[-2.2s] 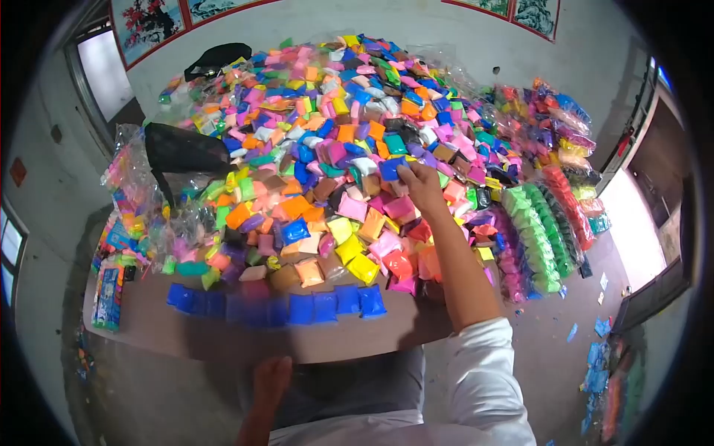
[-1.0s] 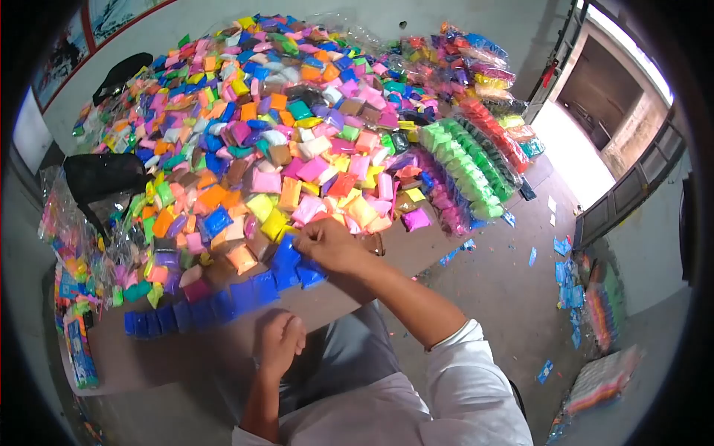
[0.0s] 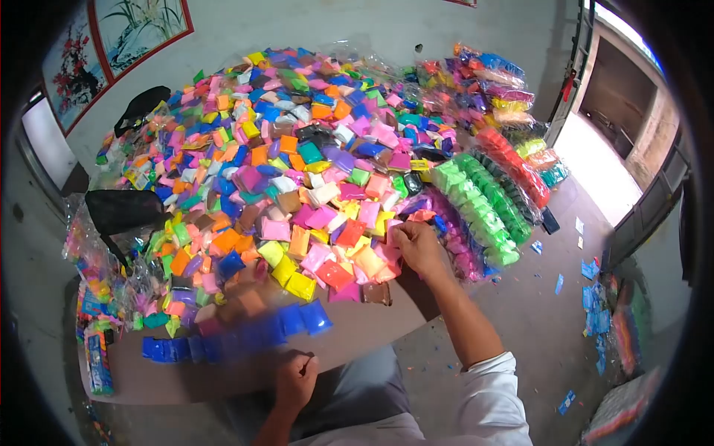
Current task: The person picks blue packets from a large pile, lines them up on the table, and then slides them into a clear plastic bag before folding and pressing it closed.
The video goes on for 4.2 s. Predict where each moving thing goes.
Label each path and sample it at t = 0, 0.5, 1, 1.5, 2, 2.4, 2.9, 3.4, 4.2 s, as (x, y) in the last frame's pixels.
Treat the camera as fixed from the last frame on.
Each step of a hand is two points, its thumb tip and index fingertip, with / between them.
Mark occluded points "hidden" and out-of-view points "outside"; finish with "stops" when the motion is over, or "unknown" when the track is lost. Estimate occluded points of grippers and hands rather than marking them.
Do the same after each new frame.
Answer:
left hand: (314, 360)/(310, 364) (315, 356)/(310, 363) (259, 370)/(257, 377) (263, 368)/(261, 374) (263, 365)/(261, 378) (263, 366)/(259, 377) (271, 372)/(268, 376) (263, 368)/(258, 380) (288, 381)/(278, 377)
right hand: (396, 232)/(394, 236) (342, 181)/(340, 172) (345, 176)/(339, 168) (248, 136)/(248, 126) (222, 160)/(235, 154) (251, 153)/(249, 147) (216, 157)/(219, 154) (170, 183)/(170, 180) (171, 193)/(171, 191)

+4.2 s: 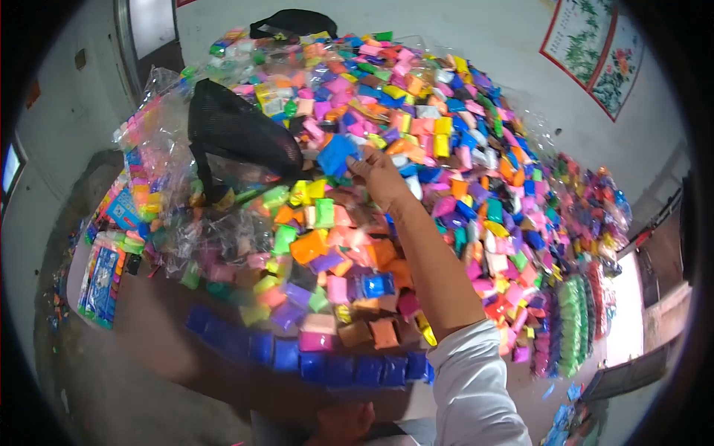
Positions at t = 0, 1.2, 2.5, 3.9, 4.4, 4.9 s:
blue clay packet: hidden (441, 385) (383, 428) (367, 425) (374, 424) (380, 426)
light blue wrapper: (337, 155) (416, 406) (417, 402) hidden hidden hidden
left hand: (371, 413)/(362, 407) (393, 395)/(403, 400) (386, 437)/(382, 428) (367, 431)/(368, 426) (374, 428)/(373, 428) (382, 431)/(382, 429)
right hand: (345, 161)/(343, 156) (437, 389)/(444, 372) (393, 437)/(393, 427) (371, 438)/(367, 431) (383, 436)/(380, 428) (385, 435)/(383, 432)

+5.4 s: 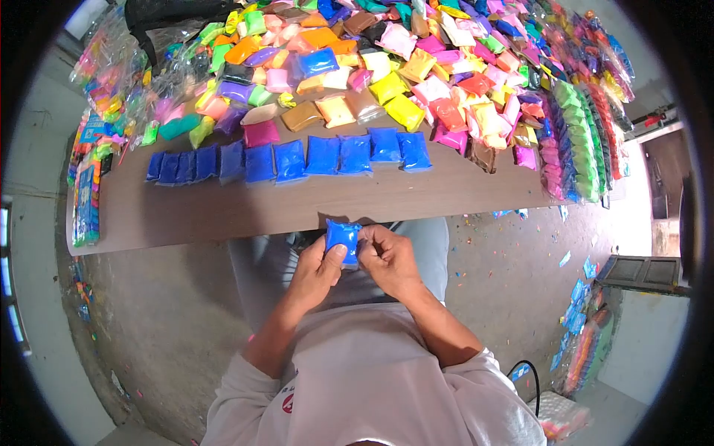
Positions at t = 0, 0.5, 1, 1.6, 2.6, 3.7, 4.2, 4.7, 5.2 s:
blue clay packet: (343, 241) (339, 249) (348, 250) (358, 252) (392, 253) (413, 267) (422, 261) (414, 264) (408, 260)
left hand: (345, 245)/(349, 245) (344, 258)/(342, 253) (352, 261)/(351, 254) (363, 261)/(360, 263) (395, 264)/(386, 270) (421, 277)/(408, 278) (417, 269)/(412, 263) (410, 255)/(404, 257) (407, 265)/(399, 263)
right hand: (358, 245)/(356, 239) (354, 242)/(351, 234) (358, 244)/(353, 237) (379, 245)/(375, 235) (413, 252)/(407, 246) (427, 255)/(427, 247) (439, 259)/(433, 253) (432, 274)/(431, 268) (413, 264)/(416, 245)

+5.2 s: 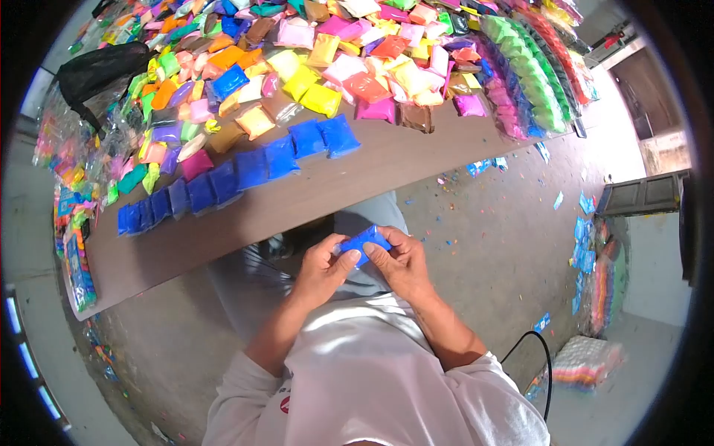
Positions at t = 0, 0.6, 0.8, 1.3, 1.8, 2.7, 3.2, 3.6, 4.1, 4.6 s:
blue clay packet: (365, 245) (346, 249) (336, 242) (357, 177) (366, 139) stops
left hand: (357, 252)/(354, 251) (339, 256)/(336, 260) (327, 251)/(327, 258) (307, 245)/(309, 249) (201, 223)/(208, 225) (200, 222)/(202, 232) (204, 224)/(203, 233) (205, 226)/(201, 232) (204, 229)/(202, 239) (216, 231)/(207, 230)
right hand: (364, 250)/(365, 229) (344, 238)/(345, 228) (330, 237)/(334, 215) (356, 172)/(357, 164) (366, 122)/(373, 102) (269, 167)/(257, 139) (228, 199)/(212, 170) (196, 206)/(183, 180) (174, 218)/(157, 196) (150, 232)/(140, 216)

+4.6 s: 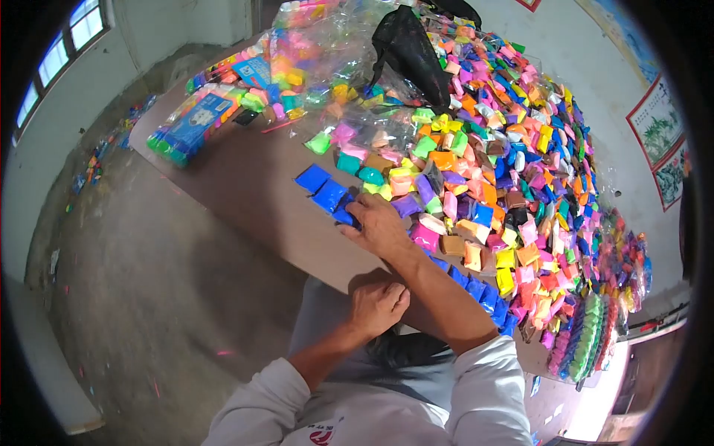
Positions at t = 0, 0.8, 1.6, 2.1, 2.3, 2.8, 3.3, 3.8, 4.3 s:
clear plastic bag: hidden (383, 129) (387, 123) (420, 134) (442, 82) (467, 116) (444, 164) (518, 156) (568, 204)
clear plastic bag: hidden hidden hidden hidden hidden hidden hidden (371, 169) (313, 101)
left hand: (403, 296)/(402, 290) (405, 290)/(397, 294) (405, 281)/(393, 286) (401, 273)/(394, 283) (396, 271)/(392, 281) (393, 266)/(393, 278) (446, 265)/(432, 240) (331, 171)/(338, 182) (274, 120)/(281, 131)
right hand: (343, 228)/(348, 207) (397, 204)/(402, 201) (425, 122)/(425, 126) (449, 139)/(456, 126) (454, 123)/(463, 114) (466, 136)/(473, 136) (446, 210)/(446, 197) (531, 201)/(534, 194) (575, 266)/(577, 265)

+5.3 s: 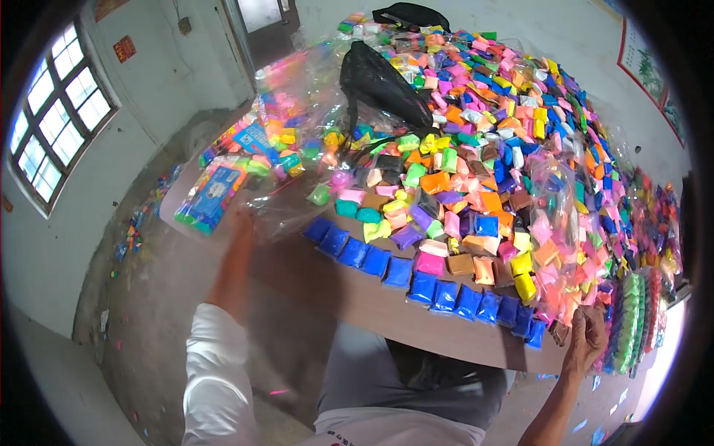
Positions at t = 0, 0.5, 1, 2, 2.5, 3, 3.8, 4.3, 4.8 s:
clear plastic bag: (558, 234) (571, 249) (585, 272) (563, 256) (501, 204) (399, 182) (457, 238) (393, 133) (368, 138)
clear plastic bag: (292, 201) (349, 164) (378, 151) (389, 198) (405, 235) (391, 232) (368, 222) (283, 231) (297, 226)
left hand: (243, 203)/(249, 210) (290, 184)/(295, 194) (356, 165)/(350, 158) (380, 180)/(373, 178) (397, 188)/(394, 186) (368, 220)/(386, 223) (331, 230)/(343, 237) (273, 245)/(286, 252) (283, 243)/(299, 260)
right hand: (577, 314)/(577, 312) (583, 313)/(582, 312) (593, 328)/(592, 328) (572, 321)/(574, 318) (498, 272)/(503, 254) (411, 262)/(407, 250) (483, 276)/(481, 256) (455, 137)/(449, 123) (385, 172)/(381, 159)

